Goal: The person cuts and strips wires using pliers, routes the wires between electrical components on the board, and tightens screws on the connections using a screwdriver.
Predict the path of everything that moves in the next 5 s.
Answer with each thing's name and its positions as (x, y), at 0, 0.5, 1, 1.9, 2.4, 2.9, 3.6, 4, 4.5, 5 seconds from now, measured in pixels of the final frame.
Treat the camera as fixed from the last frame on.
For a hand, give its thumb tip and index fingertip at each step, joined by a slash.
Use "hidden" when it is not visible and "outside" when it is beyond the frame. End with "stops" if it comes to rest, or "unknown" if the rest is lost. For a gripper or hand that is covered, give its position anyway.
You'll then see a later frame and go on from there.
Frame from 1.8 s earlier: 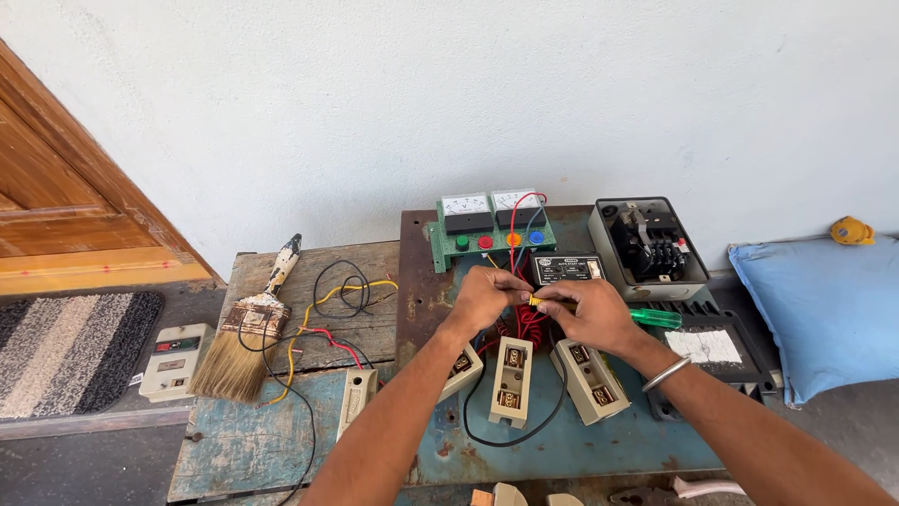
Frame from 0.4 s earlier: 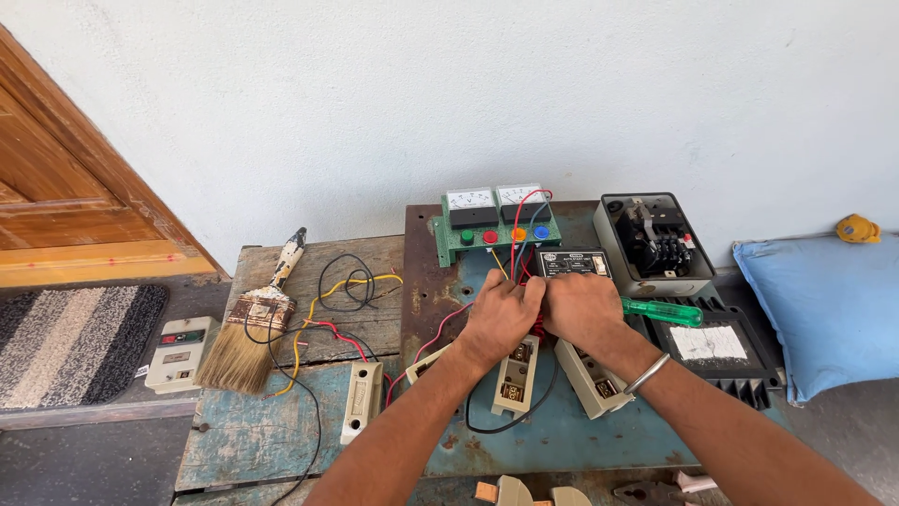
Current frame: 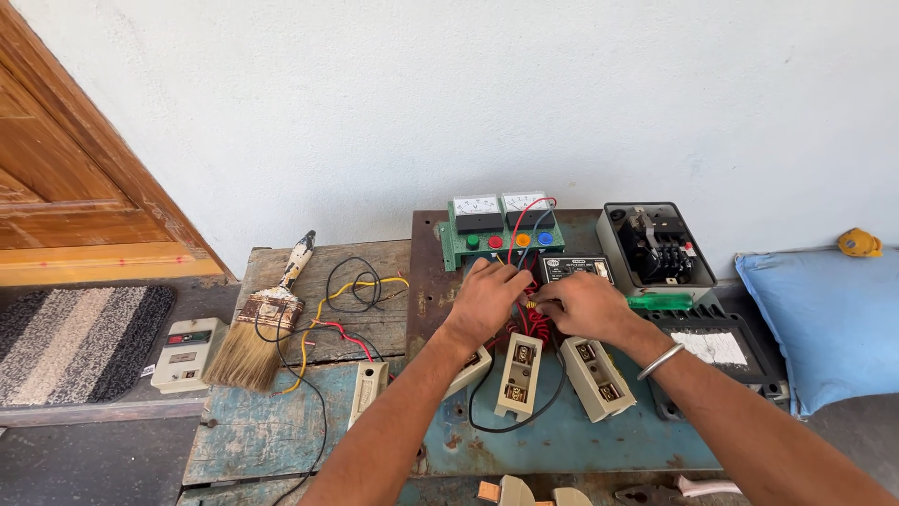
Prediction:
green-handled screwdriver: (639, 301) (635, 315) (633, 320) (651, 326) (657, 327) (674, 337) (658, 330) (628, 325) (639, 281) (652, 231)
black wire: (500, 430) (500, 430) (500, 430) (500, 430) (500, 430) (500, 430) (500, 430) (500, 430) (529, 440) (603, 292)
long red wire: (514, 229) (514, 229) (514, 229) (514, 229) (514, 229) (514, 229) (514, 229) (492, 227) (504, 230) (532, 231)
coiled yellow wire: (531, 302) (531, 294) (529, 298) (542, 300) (544, 302) (541, 305) (527, 315) (518, 305) (517, 314) (529, 301)
left hand: (515, 292)/(522, 286) (519, 307)/(523, 294) (520, 306)/(521, 301) (516, 305)/(521, 302) (523, 310)/(540, 290) (526, 296)/(528, 284) (510, 285)/(505, 282) (489, 279)/(482, 264) (508, 270)/(513, 272) (534, 280)/(529, 261)
right hand: (544, 309)/(539, 303) (540, 303)/(538, 293) (542, 311)/(539, 298) (553, 311)/(559, 300) (553, 310)/(564, 308) (561, 312)/(567, 301) (562, 316)/(559, 306) (535, 320)/(540, 307) (558, 326)/(549, 319) (639, 248)/(639, 260)

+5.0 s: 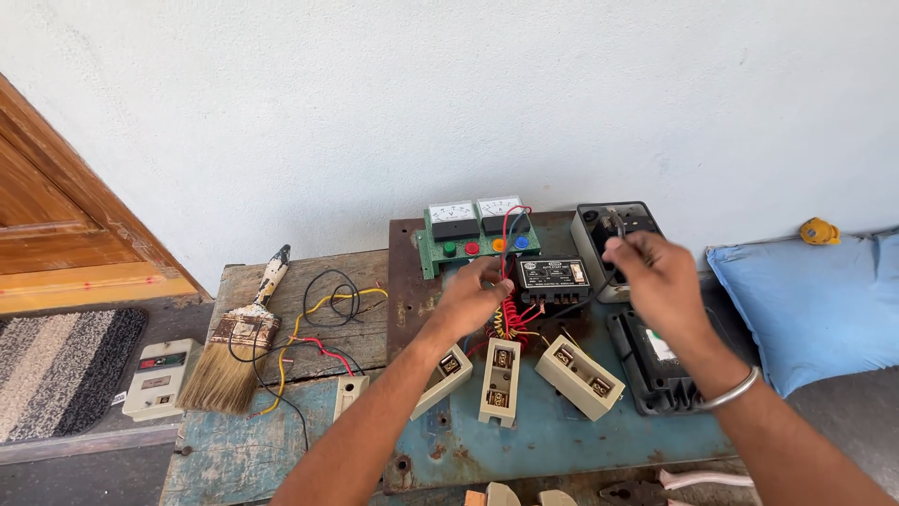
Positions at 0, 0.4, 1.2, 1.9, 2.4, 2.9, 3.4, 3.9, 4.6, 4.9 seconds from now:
green-handled screwdriver: (621, 232) (687, 274) (648, 194) (673, 207) (714, 209) (741, 132) (780, 258) (713, 210) (675, 185) (705, 199)
black wire: (572, 301) (625, 177) (612, 159) (595, 144) (625, 148) (743, 69) (591, 181) (626, 164) (590, 156) (602, 153)
long red wire: (506, 236) (491, 230) (491, 230) (491, 230) (521, 229) (701, 67) (597, 84) (614, 168) (589, 170) (594, 167)
grey-blue wire: (514, 228) (513, 228) (513, 228) (509, 251) (506, 265) (708, 30) (599, 67) (630, 159) (535, 239) (611, 161)
beige ceramic fuse holder: (580, 377) (578, 359) (560, 370) stops
left hand: (510, 285)/(504, 266) (599, 370)/(554, 342) (594, 243)/(572, 242) (559, 192)/(542, 204) (549, 190)/(544, 201) (667, 109)/(676, 134) (594, 117)/(591, 140) (585, 188)/(577, 195) (565, 193)/(563, 207) (566, 179)/(570, 194)
right hand: (609, 249)/(609, 260) (651, 205)/(655, 214) (618, 124)/(622, 143) (620, 143)/(622, 148) (672, 131)/(664, 139) (751, 29)/(734, 44) (642, 206)/(676, 217) (619, 203)/(621, 171) (611, 193)/(616, 195) (614, 185)/(642, 207)

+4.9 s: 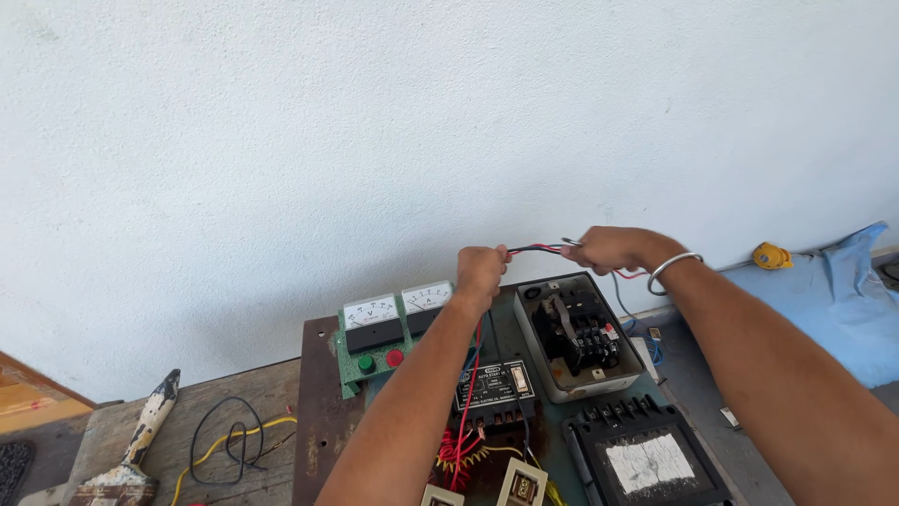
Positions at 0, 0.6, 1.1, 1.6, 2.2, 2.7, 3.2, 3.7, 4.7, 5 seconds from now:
green-handled screwdriver: (659, 262) (737, 294) (701, 211) (705, 257) (641, 366) (545, 325) (540, 314) (610, 374) outside (524, 482)
black wire: (534, 249) (536, 337) (481, 368) (471, 455) (471, 455) hidden hidden hidden hidden hidden
long red wire: (531, 246) (523, 296) (473, 244) (492, 283) (448, 303) (389, 350) (259, 346) (317, 434) (288, 348) (333, 422)
grey-blue wire: (548, 246) (532, 310) (482, 277) (466, 341) (429, 339) (360, 357) (162, 432) outside outside outside
beige ceramic fuse holder: (523, 488) (523, 488) (523, 488) (523, 488) (523, 488) (523, 488) (523, 488) (523, 488) outside outside
left hand: (505, 248)/(512, 264) (513, 381)/(475, 357) (494, 370)/(478, 356) (455, 339)/(455, 355) (452, 330)/(432, 346) (380, 323)/(392, 336) (246, 380)/(266, 385) (224, 372)/(247, 369) (341, 392)/(300, 384) outside/(338, 491)
right hand: (559, 250)/(593, 269) (612, 242)/(637, 264) (558, 166)/(598, 180) (564, 256)/(583, 225) (532, 374)/(551, 359) (541, 358)/(546, 351) (531, 341)/(540, 343) (484, 383)/(502, 378) outside/(450, 485) outside/(422, 475)

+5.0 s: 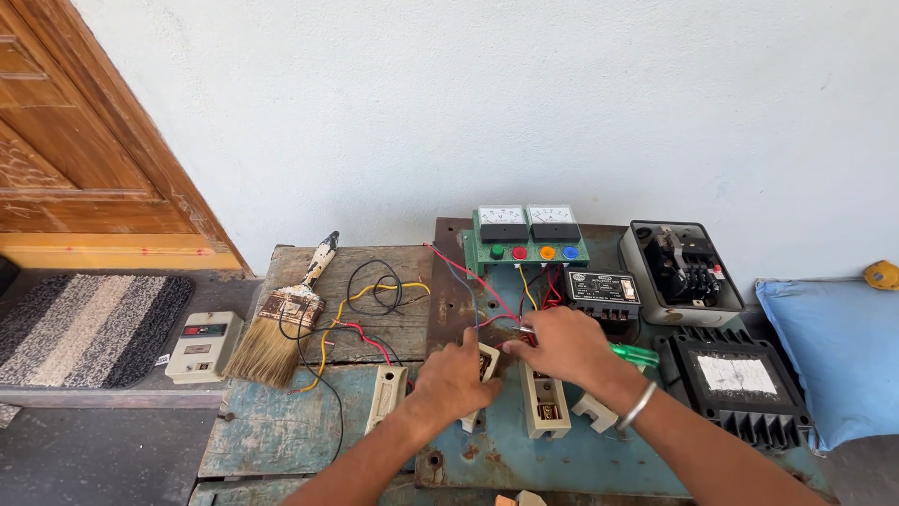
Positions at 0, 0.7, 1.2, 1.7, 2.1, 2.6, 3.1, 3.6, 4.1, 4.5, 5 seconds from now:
green-handled screwdriver: (618, 351) (562, 290) (614, 236) (588, 213) (570, 211) (524, 280) (529, 293) (629, 275) (603, 308) (620, 306) (570, 317)
long red wire: (475, 278) (536, 251) (589, 182) (548, 163) (524, 194) (529, 186) (473, 342) (458, 345) (439, 348) stops
grey-blue wire: (468, 288) (443, 270) (446, 213) (490, 127) (527, 179) (605, 196) (595, 212) (585, 219) (521, 285) (478, 253) (421, 242)
left hand: (501, 386)/(465, 331) (473, 310)/(452, 311) (468, 235)/(478, 244) (540, 171)/(543, 182) (485, 230)/(485, 229) (531, 232)/(505, 164) (533, 203)/(512, 224) (496, 244)/(485, 250) (466, 298)/(441, 313) (418, 236)/(406, 254) (508, 217)/(518, 234)
right hand: (512, 346)/(533, 334) (522, 228)/(529, 242) (589, 143)/(585, 167) (528, 123)/(540, 143) (565, 124)/(561, 131) (511, 212)/(504, 219) (526, 196)/(520, 219) (628, 195)/(626, 202) (552, 254)/(554, 261) (544, 257)/(546, 258) (512, 252)/(511, 256)

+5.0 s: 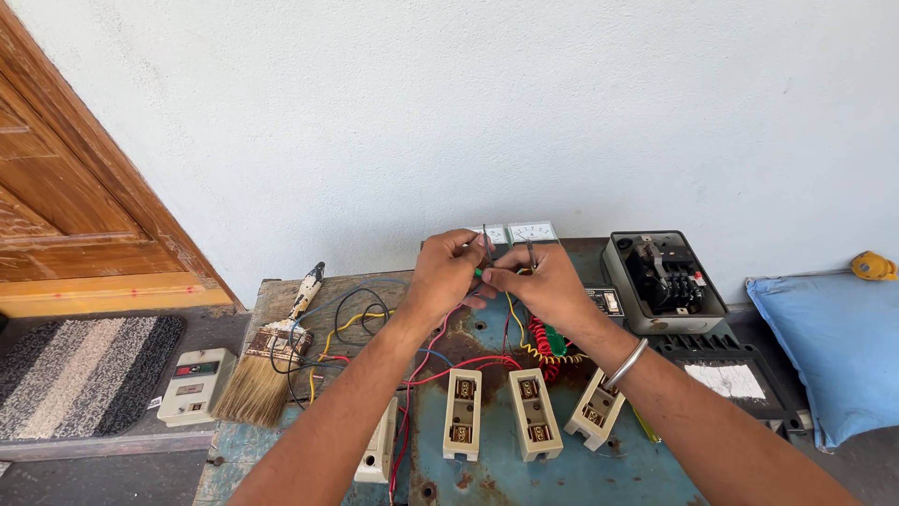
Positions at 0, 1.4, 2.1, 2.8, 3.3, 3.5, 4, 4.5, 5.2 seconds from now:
green-handled screwdriver: (552, 336) (752, 394) (725, 375) (606, 299) (549, 263) (545, 272) (611, 251) (548, 262) (707, 198)
long red wire: (424, 381) (393, 326) (387, 324) (405, 322) (411, 317) (413, 315) (415, 318) (417, 321) (597, 265)
grey-blue wire: (377, 282) (368, 275) (358, 270) (361, 283) (364, 283) (367, 278) (366, 280) (369, 285) (586, 274)
left hand: (483, 240)/(495, 256) (491, 322)/(504, 315) (483, 328)/(497, 315) (504, 313)/(515, 302) (520, 304)/(504, 304) (525, 300)/(504, 302) (523, 299)/(504, 302) (530, 299)/(515, 299) (462, 311)/(464, 298)
right hand: (489, 274)/(489, 278) (624, 395)/(635, 388) (613, 388)/(627, 384) (606, 287)/(613, 290) (546, 277)/(541, 278) (546, 278)/(538, 283) (543, 284)/(558, 283) (546, 287)/(555, 284) (655, 235)/(655, 234)

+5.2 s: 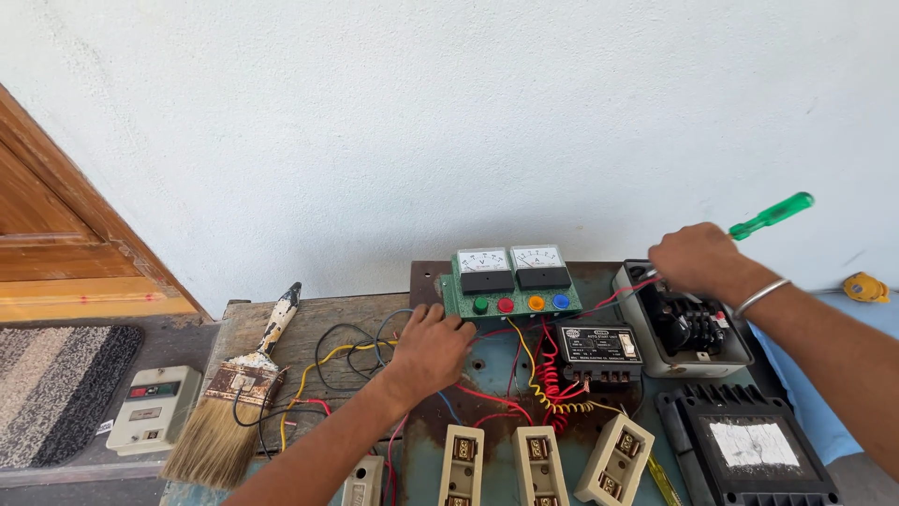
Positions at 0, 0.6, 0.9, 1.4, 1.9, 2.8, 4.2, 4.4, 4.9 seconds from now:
green-handled screwdriver: (742, 231) (881, 181) (705, 239) (680, 270) (677, 249) (703, 232) (668, 237) (660, 244) (756, 257)
long red wire: (611, 298) (660, 249) (598, 298) (633, 255) (630, 316) stops
grey-blue wire: (597, 306) (652, 238) (583, 301) (574, 318) (606, 313) (598, 291) (499, 378) (493, 379) (503, 371)
beige ceramic fuse holder: (461, 471) (461, 471) (461, 471) (461, 471) (462, 469) (479, 448) (472, 473) stops
left hand: (458, 351)/(462, 334) (471, 345)/(467, 329) (465, 355)/(461, 352) (496, 371)/(476, 370) (500, 369)/(505, 359) (504, 457)/(467, 423) (496, 456)/(452, 428) (498, 455)/(455, 438) (505, 452)/(462, 425)
right hand: (679, 268)/(678, 266) (785, 180)/(789, 176) (613, 268)/(604, 257) (611, 316)/(610, 316) (611, 301)/(620, 288) (624, 259)/(638, 246) (608, 289)/(605, 276) (599, 294)/(603, 268) (655, 265)/(660, 260)

